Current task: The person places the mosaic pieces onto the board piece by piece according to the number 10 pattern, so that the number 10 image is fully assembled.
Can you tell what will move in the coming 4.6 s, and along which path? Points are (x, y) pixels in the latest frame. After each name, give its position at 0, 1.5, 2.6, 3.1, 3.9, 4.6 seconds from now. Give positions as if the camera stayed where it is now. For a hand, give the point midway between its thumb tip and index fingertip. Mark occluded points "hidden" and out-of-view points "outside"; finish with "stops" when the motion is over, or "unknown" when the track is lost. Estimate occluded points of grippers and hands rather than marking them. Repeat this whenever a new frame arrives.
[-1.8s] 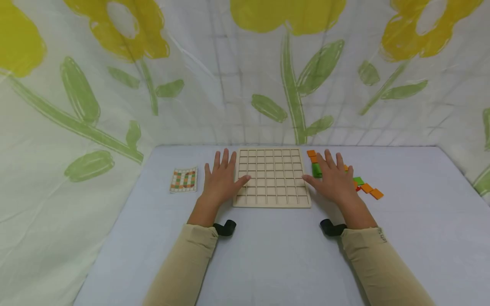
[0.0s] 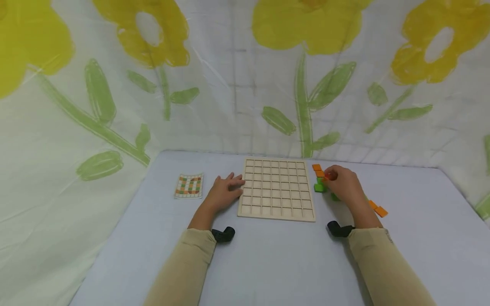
orange square tile: (325, 178) (284, 171) stops
green square tile: hidden hidden (306, 177) (293, 178) stops
red quarter-circle tile: hidden hidden hidden hidden (328, 177) (323, 166)
right hand: (318, 179) (285, 174) (304, 175) (290, 174) (325, 171) (317, 167)

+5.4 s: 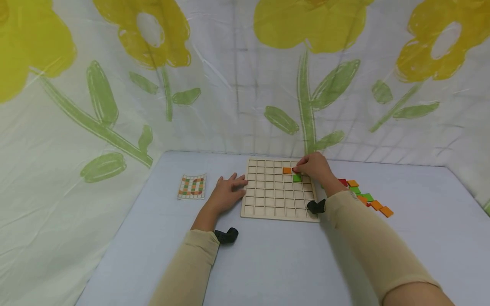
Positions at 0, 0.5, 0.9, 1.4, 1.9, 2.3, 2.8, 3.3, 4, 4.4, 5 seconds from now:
orange square tile: hidden hidden hidden (323, 172) (323, 172) (303, 176) (297, 185) stops
green square tile: (325, 179) (325, 179) (325, 179) (325, 179) (325, 179) hidden hidden hidden (324, 181) (305, 185) (299, 194)
right hand: (293, 169) (293, 171) (313, 165) (322, 179) (320, 172) (301, 174) (296, 183) (316, 173) (319, 179) (304, 185) (298, 190)

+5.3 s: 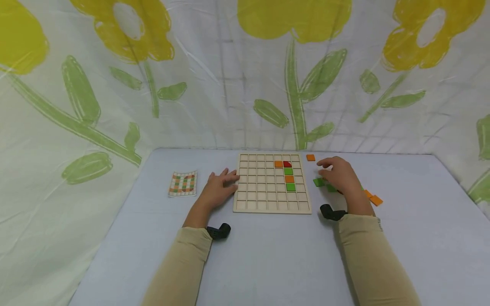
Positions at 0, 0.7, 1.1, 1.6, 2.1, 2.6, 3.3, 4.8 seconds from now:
red quarter-circle tile: (334, 173) (335, 172) (323, 169) (300, 181) (295, 184) (297, 183) (291, 197) (292, 195)
right hand: (315, 169) (329, 171) (319, 169) (296, 183) (294, 193) (294, 185) (290, 196) (291, 183)

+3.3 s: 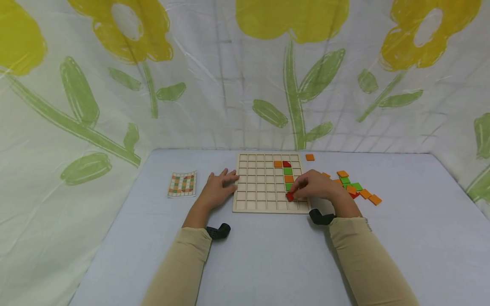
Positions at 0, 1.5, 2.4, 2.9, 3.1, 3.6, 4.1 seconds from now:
orange square tile: (310, 157) (310, 157) (311, 172) (306, 170) (288, 182) (280, 195) (281, 196)
right hand: (289, 196) (291, 182) (307, 170) (302, 173) (286, 183) (277, 194) (318, 182)

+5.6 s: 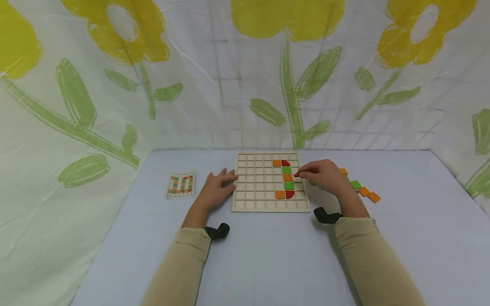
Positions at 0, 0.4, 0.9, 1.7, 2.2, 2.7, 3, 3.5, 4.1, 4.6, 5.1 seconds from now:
red quarter-circle tile: (297, 174) (281, 182) (273, 187) (270, 193) stops
green square tile: (314, 181) (314, 181) (314, 181) (314, 181) (314, 180) (313, 179) (313, 180) (300, 175) (269, 186) stops
right hand: (296, 173) (275, 180) (270, 189) (265, 195) (283, 182) (309, 177) (309, 182) (298, 175) (268, 184) (277, 179) (314, 180)

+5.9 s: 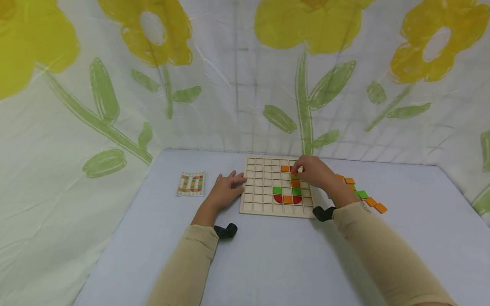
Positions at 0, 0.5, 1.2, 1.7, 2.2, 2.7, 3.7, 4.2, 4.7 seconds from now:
orange square tile: (293, 174) (279, 179) stops
green square tile: (331, 194) (331, 194) (331, 194) (331, 194) (331, 191) (324, 185) (277, 176) stops
right hand: (291, 176) (275, 180) (273, 182) (307, 178) (326, 196) (320, 186) (274, 174) (325, 173) (353, 205)

